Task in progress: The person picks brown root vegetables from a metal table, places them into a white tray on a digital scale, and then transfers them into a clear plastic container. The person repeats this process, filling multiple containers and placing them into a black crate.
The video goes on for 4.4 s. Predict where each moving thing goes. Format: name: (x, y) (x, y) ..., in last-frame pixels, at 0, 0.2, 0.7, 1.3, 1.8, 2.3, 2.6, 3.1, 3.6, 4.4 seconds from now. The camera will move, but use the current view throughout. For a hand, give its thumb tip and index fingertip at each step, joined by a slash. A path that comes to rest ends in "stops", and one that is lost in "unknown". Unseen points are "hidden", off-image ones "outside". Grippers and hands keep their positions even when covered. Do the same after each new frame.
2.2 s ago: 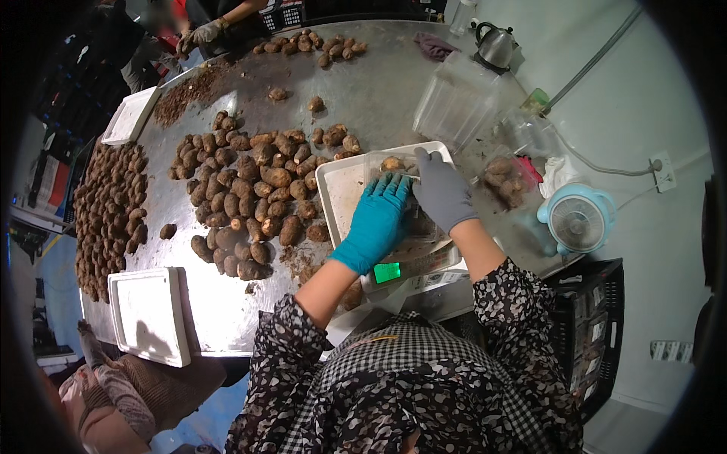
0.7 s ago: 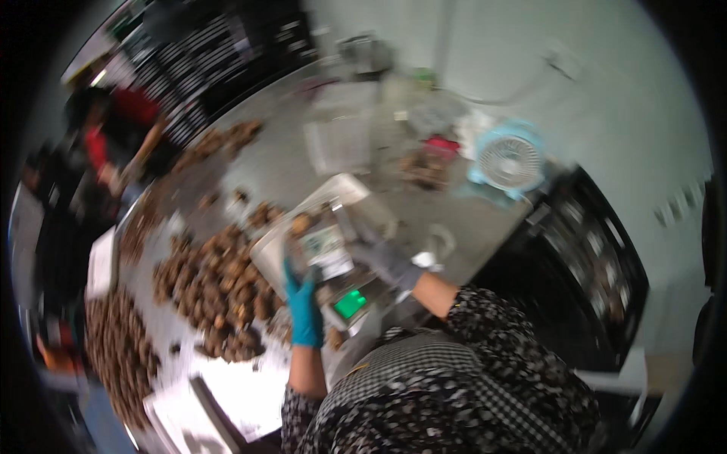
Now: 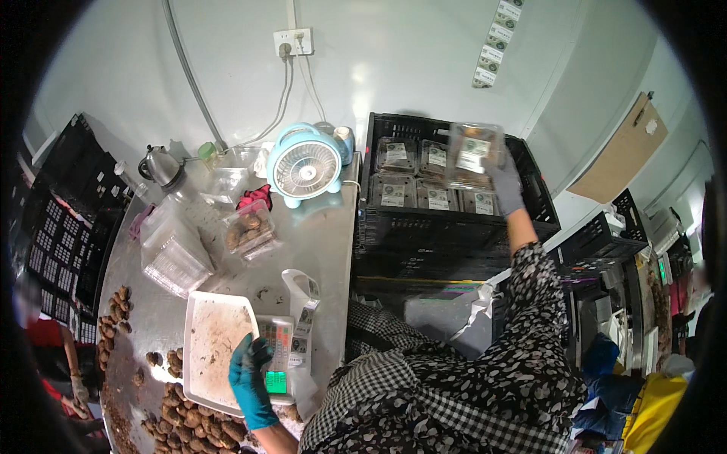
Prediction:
clear plastic clamshell container: (474, 157) (521, 189) hidden hidden hidden hidden hidden hidden hidden hidden
clear plastic clamshell container: hidden hidden hidden hidden hidden (161, 242) (165, 245) (128, 217) (222, 349) (228, 348)
left hand: (248, 351)/(249, 336) (224, 380)/(224, 363) (222, 385)/(223, 371) (244, 436)/(241, 425) outside/(269, 446) (269, 437)/(268, 431) (260, 427)/(258, 420) (270, 442)/(266, 435) (269, 429)/(250, 425) (272, 424)/(251, 428)
right hand: (484, 160)/(497, 148) (527, 185)/(540, 176) (485, 176)/(487, 169) (313, 165)/(310, 159) (166, 233)/(162, 226) (166, 247)/(170, 242) (163, 241)/(166, 238) (139, 230)/(141, 224) (258, 360)/(253, 358) (220, 322)/(199, 329)

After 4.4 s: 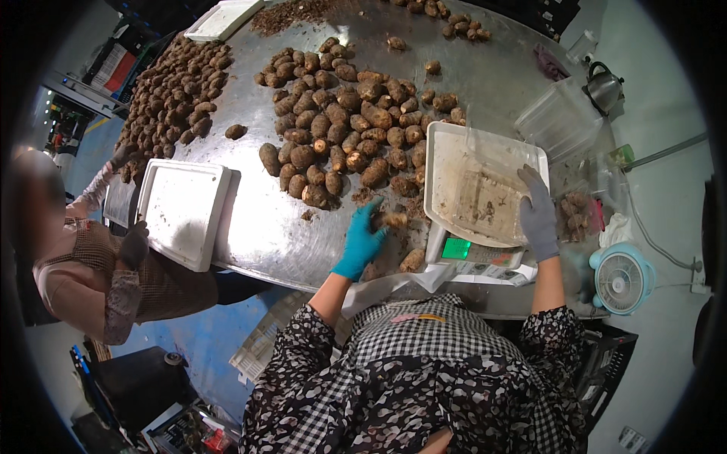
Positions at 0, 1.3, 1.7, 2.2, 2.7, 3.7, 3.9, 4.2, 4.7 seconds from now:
brown taro root: (393, 219) (481, 196) stops
brown taro root: (375, 173) (395, 176) (437, 205) (434, 213) (421, 215) (416, 223) (414, 226) (424, 226) (510, 208)
left hand: (386, 227)/(379, 200) (396, 182)/(377, 164) (431, 221)/(418, 191) (422, 225)/(419, 205) (406, 219)/(409, 206) (404, 223)/(405, 216) (393, 215)/(398, 214) (374, 202)/(375, 205) (420, 266)/(414, 245)
right hand: (529, 199)/(523, 171) (509, 190)/(511, 160) (441, 225)/(441, 189) (453, 227)/(440, 191) (437, 226)/(427, 192) (421, 234)/(418, 204) (414, 242)/(417, 208) (432, 230)/(434, 205) (509, 195)/(520, 184)

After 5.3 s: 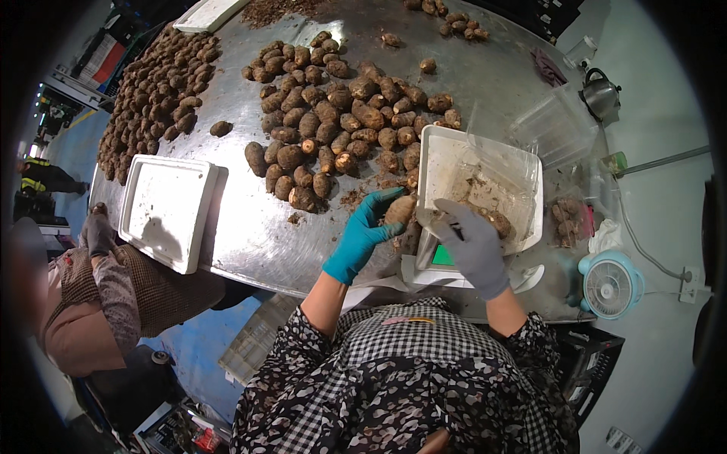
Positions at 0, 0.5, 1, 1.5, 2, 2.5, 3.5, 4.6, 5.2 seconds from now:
brown taro root: (399, 212) (501, 189) (491, 187) (494, 192) (494, 192) (494, 192) (494, 192) (494, 192) hidden
brown taro root: hidden hidden hidden (388, 186) (449, 206) (494, 223) hidden hidden hidden
brown taro root: hidden hidden hidden (370, 210) (396, 213) (452, 210) hidden (484, 178) (484, 178)
brown taro root: hidden hidden hidden hidden hidden hidden (381, 160) (538, 209) (511, 206)
brown taro root: hidden hidden hidden hidden hidden hidden hidden (327, 167) (376, 172)
left hand: (402, 226)/(396, 192) (392, 200)/(384, 160) (394, 173)/(388, 143) (361, 185)/(393, 187) (378, 179)/(406, 193) (458, 223)/(448, 171) (381, 152)/(377, 156) (324, 155)/(328, 147) (363, 168)/(368, 156)
right hand: (437, 227)/(445, 210) (496, 190)/(504, 187) (490, 189)/(498, 185) (435, 203)/(437, 173) (464, 200)/(458, 192) (518, 204)/(534, 195) (438, 207)/(442, 171) (532, 223)/(547, 197) (503, 203)/(516, 188)

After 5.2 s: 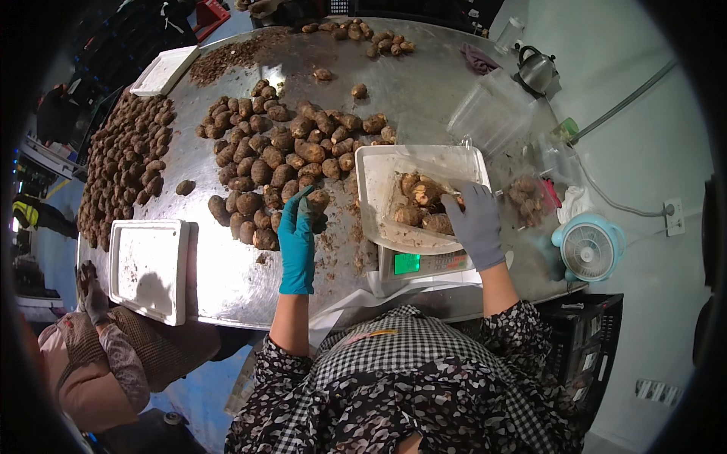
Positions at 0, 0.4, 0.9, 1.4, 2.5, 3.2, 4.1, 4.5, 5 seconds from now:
brown taro root: (317, 202) (332, 214) (398, 183) (397, 196) stops
brown taro root: (265, 238) (265, 238) (265, 238) (261, 241) (339, 239) (440, 201) stops
left hand: (304, 201)/(309, 190) (319, 212)/(328, 199) (406, 197)/(393, 167) (273, 244)/(244, 227) (332, 230)/(338, 220) (349, 200)/(348, 178) (239, 244)/(237, 232) (382, 199)/(395, 172) (361, 176)/(351, 153)
right hand: (446, 201)/(456, 183) (411, 195)/(421, 181) (451, 184)/(453, 172) (494, 202)/(493, 191) (481, 221)/(478, 209) (510, 225)/(509, 213) (265, 450)/(252, 431) (376, 276)/(372, 254) (492, 162)/(477, 168)

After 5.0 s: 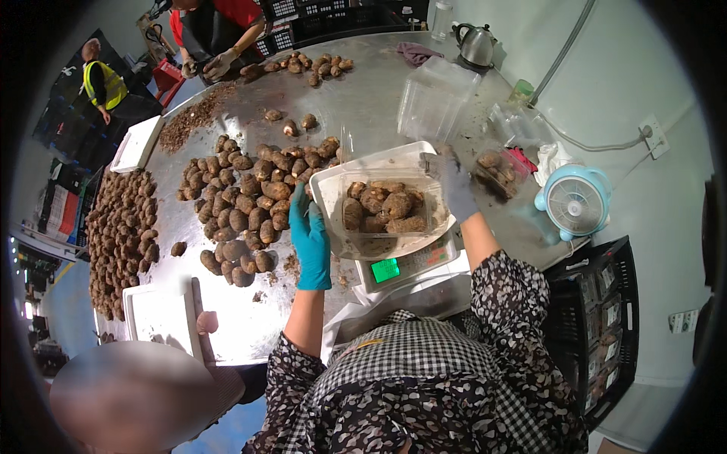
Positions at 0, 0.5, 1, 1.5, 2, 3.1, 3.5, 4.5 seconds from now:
strip of sticker labels: (403, 284) (403, 284) (403, 284) (403, 284) (403, 284) (433, 286) (447, 279) (413, 264)
white and green sticker label: hidden hidden hidden hidden hidden (465, 247) (467, 238) (417, 243)
left hand: (314, 205)/(302, 186) (339, 228)/(331, 211) (352, 239)/(350, 228) (395, 253)/(396, 245) (371, 253)/(355, 226) (403, 314)/(413, 293) (409, 304)/(422, 272) (395, 268)/(406, 264)
right hand: (446, 151)/(435, 161) (432, 227)/(437, 211) (433, 219)/(429, 207) (407, 172)/(406, 143) (383, 226)/(371, 199) (451, 280)/(432, 287) (453, 266)/(447, 256) (417, 298)/(417, 296)

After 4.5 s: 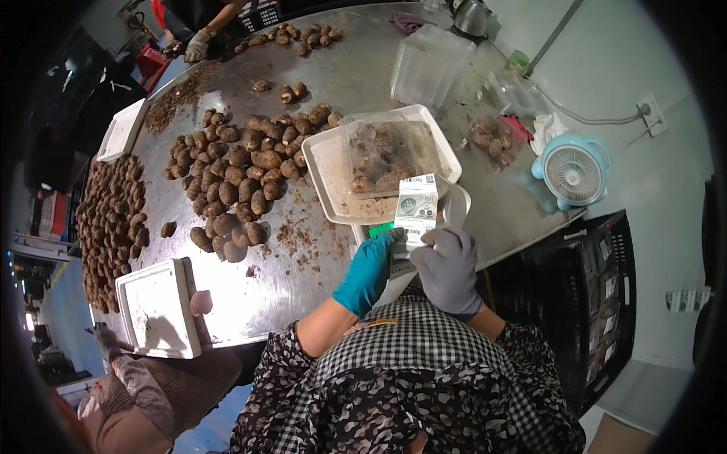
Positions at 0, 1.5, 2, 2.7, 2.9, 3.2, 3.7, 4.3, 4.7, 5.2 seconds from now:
clear plastic clamshell container: (379, 155) (379, 155) (379, 155) (381, 158) (384, 160) (384, 161) (563, 205) (604, 250) hidden hidden
strip of sticker labels: (413, 227) (418, 260) stops
white and green sticker label: (417, 204) (406, 139) (385, 152) (392, 163) (385, 156) (378, 153) hidden hidden hidden hidden
left hand: (395, 231)/(406, 228) (389, 250)/(402, 213) (377, 238)/(385, 221) (393, 170)/(396, 140) (370, 141)/(352, 114) (356, 172)/(336, 155) (457, 193)/(459, 172) (364, 202)/(373, 195) (347, 221)/(353, 211) (300, 232)/(307, 224)
right hand: (419, 261)/(419, 259) (419, 121)/(419, 112) (394, 140)/(396, 126) (408, 130)/(422, 110) (425, 141)/(430, 141) (394, 170)/(399, 164) (580, 233)/(566, 213) (616, 260)/(627, 259) (471, 73)/(472, 66) (439, 64)/(439, 65)

